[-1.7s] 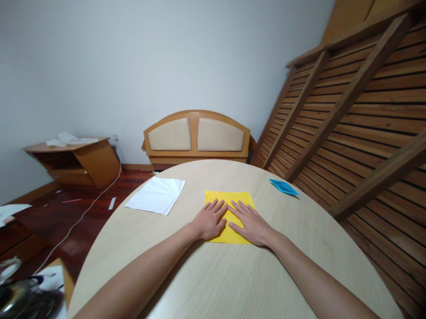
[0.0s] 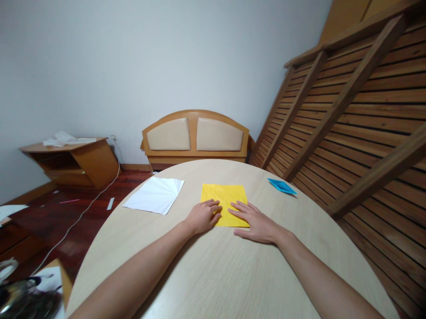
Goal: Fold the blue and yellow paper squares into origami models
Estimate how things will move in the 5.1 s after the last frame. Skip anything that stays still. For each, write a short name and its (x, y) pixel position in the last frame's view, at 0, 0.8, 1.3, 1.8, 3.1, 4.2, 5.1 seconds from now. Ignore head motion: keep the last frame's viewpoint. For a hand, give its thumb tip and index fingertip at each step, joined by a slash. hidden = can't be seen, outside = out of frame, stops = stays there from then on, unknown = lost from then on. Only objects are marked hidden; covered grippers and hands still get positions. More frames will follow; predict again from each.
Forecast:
yellow origami paper: (224, 204) (225, 204) (226, 202) (227, 201) (231, 198) (229, 209) (236, 214)
left hand: (221, 215)/(223, 209) (227, 228)/(227, 208) (221, 223)/(226, 214) (218, 212)/(216, 215) (209, 201)/(206, 187) (224, 220)/(229, 219) (228, 227)/(235, 225)
right hand: (234, 234)/(228, 210) (235, 228)/(229, 215) (238, 221)/(233, 211) (248, 209)/(243, 209) (253, 199)/(252, 192) (241, 210)/(240, 199) (248, 205)/(247, 194)

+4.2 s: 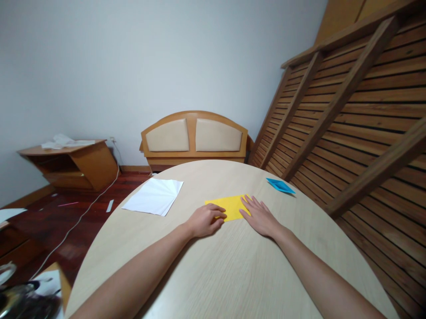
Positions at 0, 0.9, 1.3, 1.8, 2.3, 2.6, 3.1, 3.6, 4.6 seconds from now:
yellow origami paper: (228, 209) (235, 214) (234, 213) (228, 220) (226, 214) (226, 211) (227, 204) (226, 202) (230, 199)
left hand: (223, 221)/(228, 219) (227, 228)/(234, 225) (225, 222)/(225, 227) (218, 220)/(227, 208) (217, 215)/(220, 206) (218, 216)/(222, 207) (224, 228)/(226, 211) (223, 225)/(226, 214) (217, 208)/(217, 210)
right hand: (240, 210)/(239, 199) (247, 205)/(246, 194) (231, 217)/(228, 207) (230, 223)/(227, 208) (232, 242)/(225, 214) (231, 237)/(226, 211) (233, 229)/(229, 211) (235, 217)/(230, 217) (235, 208)/(233, 204)

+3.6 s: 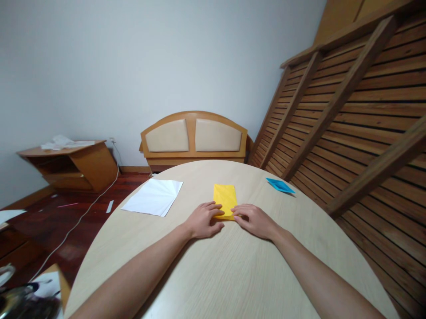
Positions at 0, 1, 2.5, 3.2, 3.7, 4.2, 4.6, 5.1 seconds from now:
yellow origami paper: (226, 202) (230, 199) (229, 221) (232, 235) (229, 226) (234, 219) (232, 226) (227, 215)
left hand: (222, 226)/(225, 214) (217, 208)/(216, 210) (217, 206)/(220, 202) (226, 216)/(225, 219) (220, 207)/(221, 212) (219, 207)/(222, 209) (221, 210)/(223, 214) (214, 202)/(217, 205)
right hand: (235, 217)/(230, 217) (235, 208)/(232, 204) (234, 207)/(232, 205) (227, 216)/(226, 216) (235, 205)/(234, 202) (235, 204)/(233, 196) (231, 208)/(227, 205) (234, 205)/(229, 205)

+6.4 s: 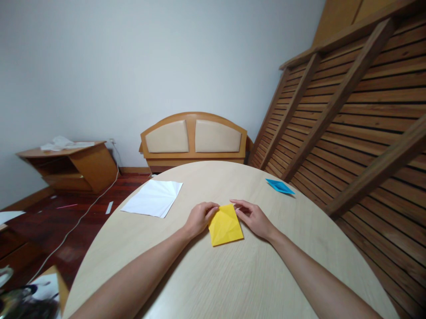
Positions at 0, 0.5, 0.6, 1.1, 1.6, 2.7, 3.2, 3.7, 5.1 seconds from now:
yellow origami paper: (225, 225) (226, 227) (226, 227) (230, 220) (228, 221) (230, 224) (232, 227) (233, 224) (236, 226)
left hand: (217, 208)/(222, 210) (218, 209)/(221, 211) (218, 210)/(221, 209) (229, 235)/(231, 214) (220, 211)/(221, 218) (210, 201)/(210, 195) (209, 202)/(212, 202) (210, 201)/(211, 196) (216, 206)/(217, 208)
right hand: (234, 210)/(228, 202) (234, 213)/(228, 206) (233, 212)/(229, 207) (239, 204)/(236, 204) (236, 205)/(231, 208) (233, 212)/(231, 207) (235, 211)/(234, 210) (236, 208)/(239, 203) (234, 208)/(233, 210)

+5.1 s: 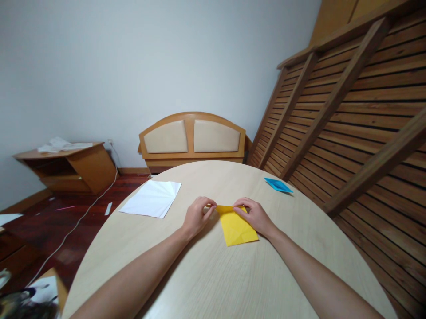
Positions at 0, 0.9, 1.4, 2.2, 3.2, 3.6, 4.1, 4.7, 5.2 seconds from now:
yellow origami paper: (236, 224) (230, 230) (227, 230) (225, 219) (226, 216) (226, 213) (225, 207) stops
left hand: (215, 206)/(217, 207) (208, 195)/(205, 193) (205, 195)/(200, 187) (227, 228)/(229, 219) (224, 239)/(233, 226) (223, 233)/(229, 227) (224, 227)/(226, 222) (221, 216)/(219, 217) (214, 208)/(215, 200)
right hand: (233, 207)/(232, 208) (231, 213)/(229, 215) (230, 215)/(230, 215) (234, 210)/(232, 214) (236, 212)/(231, 207) (233, 216)/(229, 214) (231, 222)/(229, 219) (232, 222)/(232, 222) (232, 219)/(231, 222)

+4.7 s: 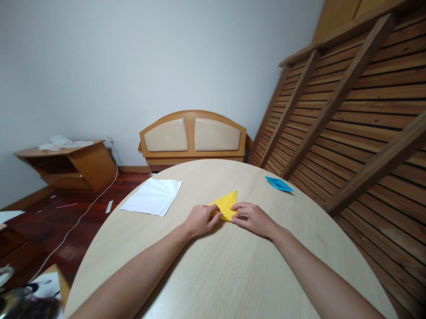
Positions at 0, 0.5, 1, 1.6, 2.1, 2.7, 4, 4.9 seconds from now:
yellow origami paper: (226, 206) (226, 207) (226, 207) (226, 209) (223, 209) (224, 207) (224, 210) (225, 223)
left hand: (221, 215)/(219, 216) (215, 208)/(216, 200) (214, 210)/(221, 203) (220, 216)/(222, 214) (205, 203)/(199, 192) (217, 215)/(219, 204) (219, 217)/(220, 206) (224, 219)/(227, 217)
right hand: (232, 221)/(232, 222) (232, 218)/(231, 221) (232, 216)/(226, 215) (230, 227)/(225, 224) (229, 228)/(222, 226) (228, 226)/(222, 223) (226, 222)/(224, 207) (229, 225)/(228, 205)

